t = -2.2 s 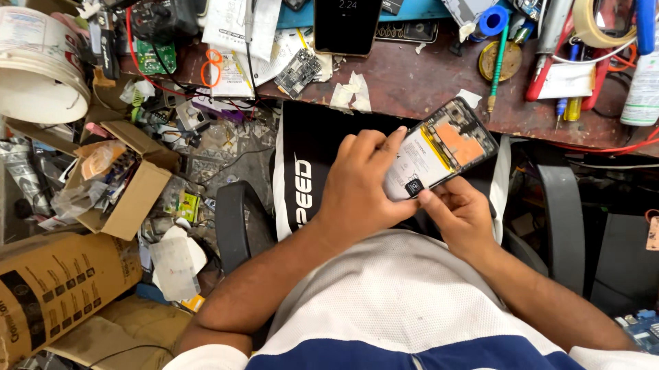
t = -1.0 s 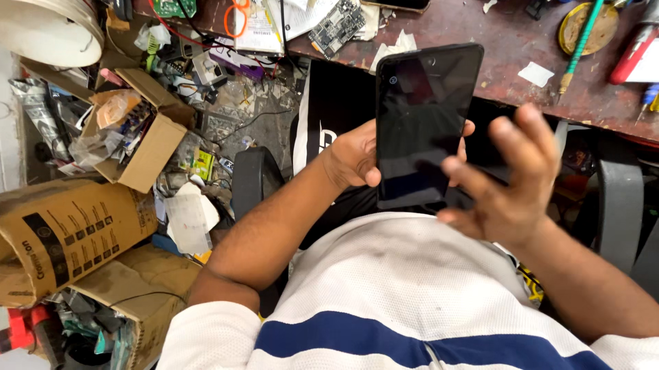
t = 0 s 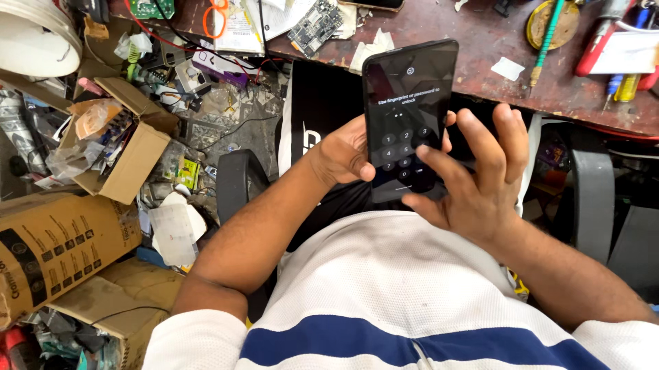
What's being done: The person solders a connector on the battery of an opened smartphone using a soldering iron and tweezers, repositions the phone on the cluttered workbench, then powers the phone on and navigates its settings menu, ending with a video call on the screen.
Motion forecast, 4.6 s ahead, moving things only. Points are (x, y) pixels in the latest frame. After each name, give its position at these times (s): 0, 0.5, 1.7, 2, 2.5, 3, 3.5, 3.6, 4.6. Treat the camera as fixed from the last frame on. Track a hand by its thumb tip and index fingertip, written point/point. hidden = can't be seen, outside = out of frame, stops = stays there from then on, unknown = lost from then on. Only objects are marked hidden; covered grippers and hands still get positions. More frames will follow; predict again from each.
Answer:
black smartphone with open back: (409, 121) (412, 124) (395, 107) (395, 107) (391, 105) (388, 104) (405, 122) stops
left hand: (371, 178)/(438, 119) (375, 181)/(433, 118) (363, 169)/(432, 105) (364, 170)/(432, 103) (361, 168)/(429, 100) (365, 170)/(430, 98) (378, 185)/(446, 116) stops
right hand: (400, 201)/(425, 149) (392, 209)/(401, 156) (398, 197)/(418, 155) (420, 179)/(444, 144) (430, 163)/(455, 132) (470, 115)/(399, 158) (464, 127)/(377, 159) stops

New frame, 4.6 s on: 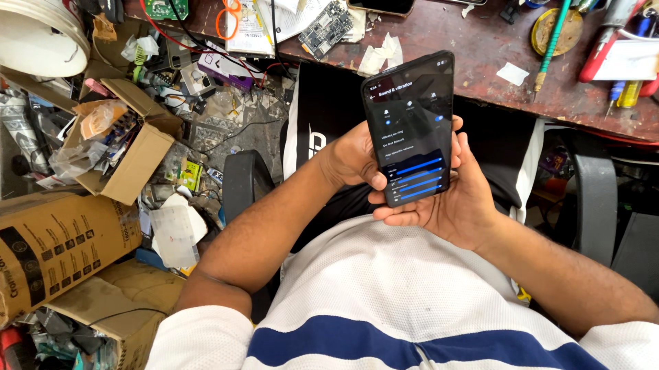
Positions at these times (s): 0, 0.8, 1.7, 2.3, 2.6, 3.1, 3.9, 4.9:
black smartphone with open back: (411, 128) (411, 130) (384, 107) (389, 107) (389, 106) (395, 109) (398, 108) (403, 112)
left hand: (383, 189)/(450, 123) (384, 190)/(449, 126) (369, 178)/(430, 97) (373, 178)/(432, 97) (370, 177)/(432, 100) (367, 177)/(434, 106) (366, 173)/(436, 108) (372, 179)/(439, 112)
right hand: (468, 132)/(384, 162) (468, 130)/(384, 158) (415, 191)/(433, 148) (430, 185)/(451, 145) (413, 218)/(426, 178) (408, 225)/(417, 177) (413, 230)/(417, 179) (422, 214)/(429, 156)

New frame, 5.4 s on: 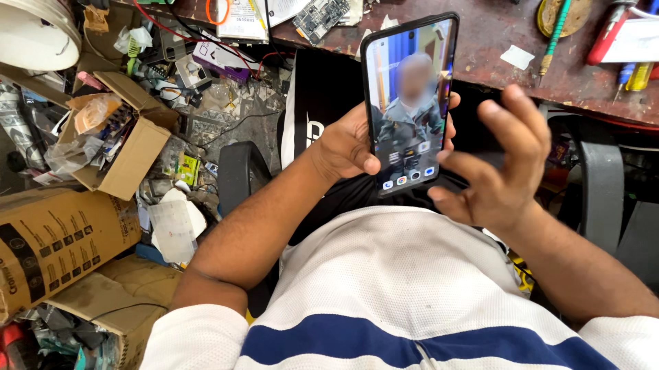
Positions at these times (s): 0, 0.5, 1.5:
black smartphone with open back: (410, 105) (435, 141) (440, 147)
left hand: (377, 175)/(444, 100) (389, 195)/(450, 140) (395, 198)/(448, 152)
right hand: (428, 188)/(451, 149) (453, 166)/(506, 86) (427, 185)/(462, 116)

